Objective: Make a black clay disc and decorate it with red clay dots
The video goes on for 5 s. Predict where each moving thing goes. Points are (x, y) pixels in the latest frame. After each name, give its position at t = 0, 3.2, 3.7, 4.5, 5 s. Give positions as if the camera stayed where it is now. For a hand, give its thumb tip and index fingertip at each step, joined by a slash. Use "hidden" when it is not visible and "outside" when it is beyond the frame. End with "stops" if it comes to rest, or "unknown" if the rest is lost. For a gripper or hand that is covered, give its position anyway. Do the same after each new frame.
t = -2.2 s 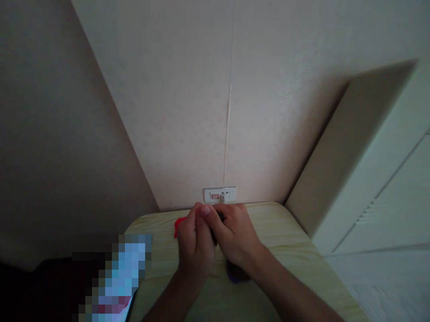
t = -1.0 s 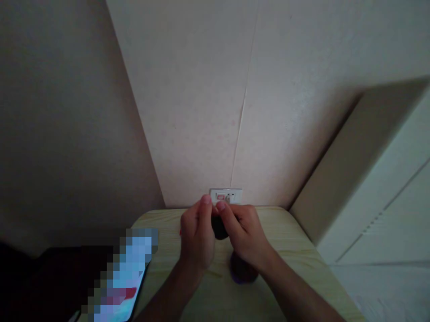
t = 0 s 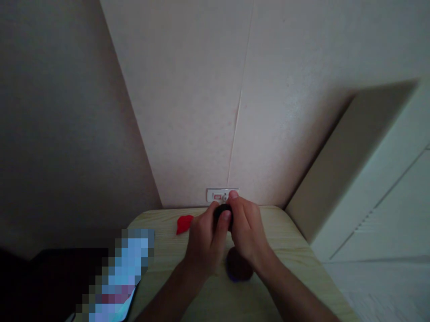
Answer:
black clay lump: (223, 216) hidden (217, 231) (231, 231) (217, 227)
left hand: (228, 211)/(228, 222) (189, 198)/(223, 189) (211, 194)/(232, 198) (226, 204)/(234, 224) (212, 197)/(213, 221)
right hand: (230, 190)/(227, 220) (186, 251)/(188, 206) (199, 240)/(204, 193) (278, 207)/(236, 183) (210, 216)/(218, 235)

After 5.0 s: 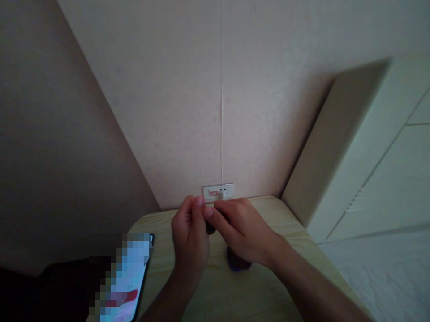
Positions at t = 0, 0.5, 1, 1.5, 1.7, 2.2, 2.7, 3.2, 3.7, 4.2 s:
black clay lump: (210, 224) (204, 215) (204, 213) (202, 214) (196, 213) (201, 212) (199, 217) (203, 217) (209, 231) (204, 213)
left hand: (202, 195)/(206, 218) (190, 191)/(204, 206) (190, 197)/(207, 203) (187, 199)/(206, 206) (184, 193)/(199, 203) (194, 189)/(207, 202) (197, 189)/(206, 213) (199, 190)/(213, 220) (209, 193)/(216, 225) (192, 189)/(211, 202)
right hand: (202, 214)/(213, 231) (206, 213)/(206, 220) (200, 227)/(208, 226) (193, 232)/(207, 205) (195, 229)/(200, 199) (202, 226)/(194, 202) (199, 235)/(192, 207) (193, 225)/(197, 204) (199, 215)/(193, 204) (192, 227)/(191, 204)

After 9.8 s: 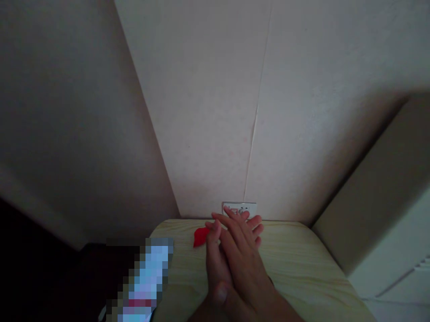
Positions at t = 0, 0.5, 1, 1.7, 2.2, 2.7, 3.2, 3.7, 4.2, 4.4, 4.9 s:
black clay lump: hidden (234, 244) (244, 249) hidden hidden (235, 255) (240, 239) (225, 240) (244, 232) (245, 237) (242, 246)
right hand: (209, 297)/(206, 228) (230, 249)/(222, 209) (244, 223)/(219, 224) (221, 271)/(216, 217) (216, 260)/(212, 215) (271, 209)/(241, 198) (232, 248)/(236, 235) (231, 257)/(225, 232) (244, 247)/(240, 221) (242, 248)/(239, 225) (239, 255)/(234, 239)

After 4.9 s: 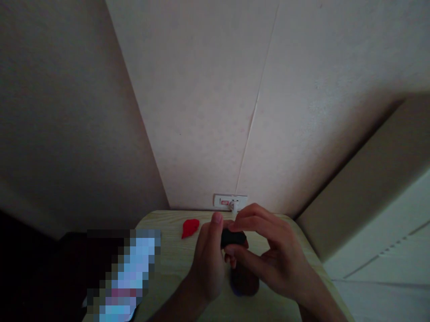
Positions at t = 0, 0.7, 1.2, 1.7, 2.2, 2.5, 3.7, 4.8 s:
black clay lump: (233, 239) (233, 239) (230, 234) (230, 239) (231, 244) (227, 233) (240, 222) (236, 293)
left hand: (220, 209)/(240, 241) (223, 207)/(233, 252) (220, 205)/(231, 249) (224, 210)/(235, 240) (224, 213)/(230, 234) (225, 209)/(227, 232) (250, 226)/(249, 212) (236, 297)/(241, 293)
right hand: (230, 248)/(226, 233) (228, 250)/(226, 230) (226, 249)/(232, 233) (232, 239)/(230, 230) (231, 242)/(237, 247) (227, 235)/(233, 231) (231, 236)/(239, 209) (216, 300)/(218, 272)

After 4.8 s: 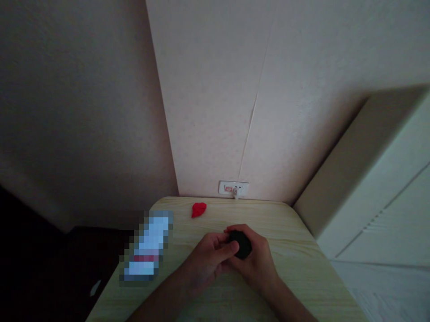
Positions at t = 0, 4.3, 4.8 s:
right hand: (224, 253)/(225, 234) (175, 273)/(183, 230) (179, 260)/(185, 222)

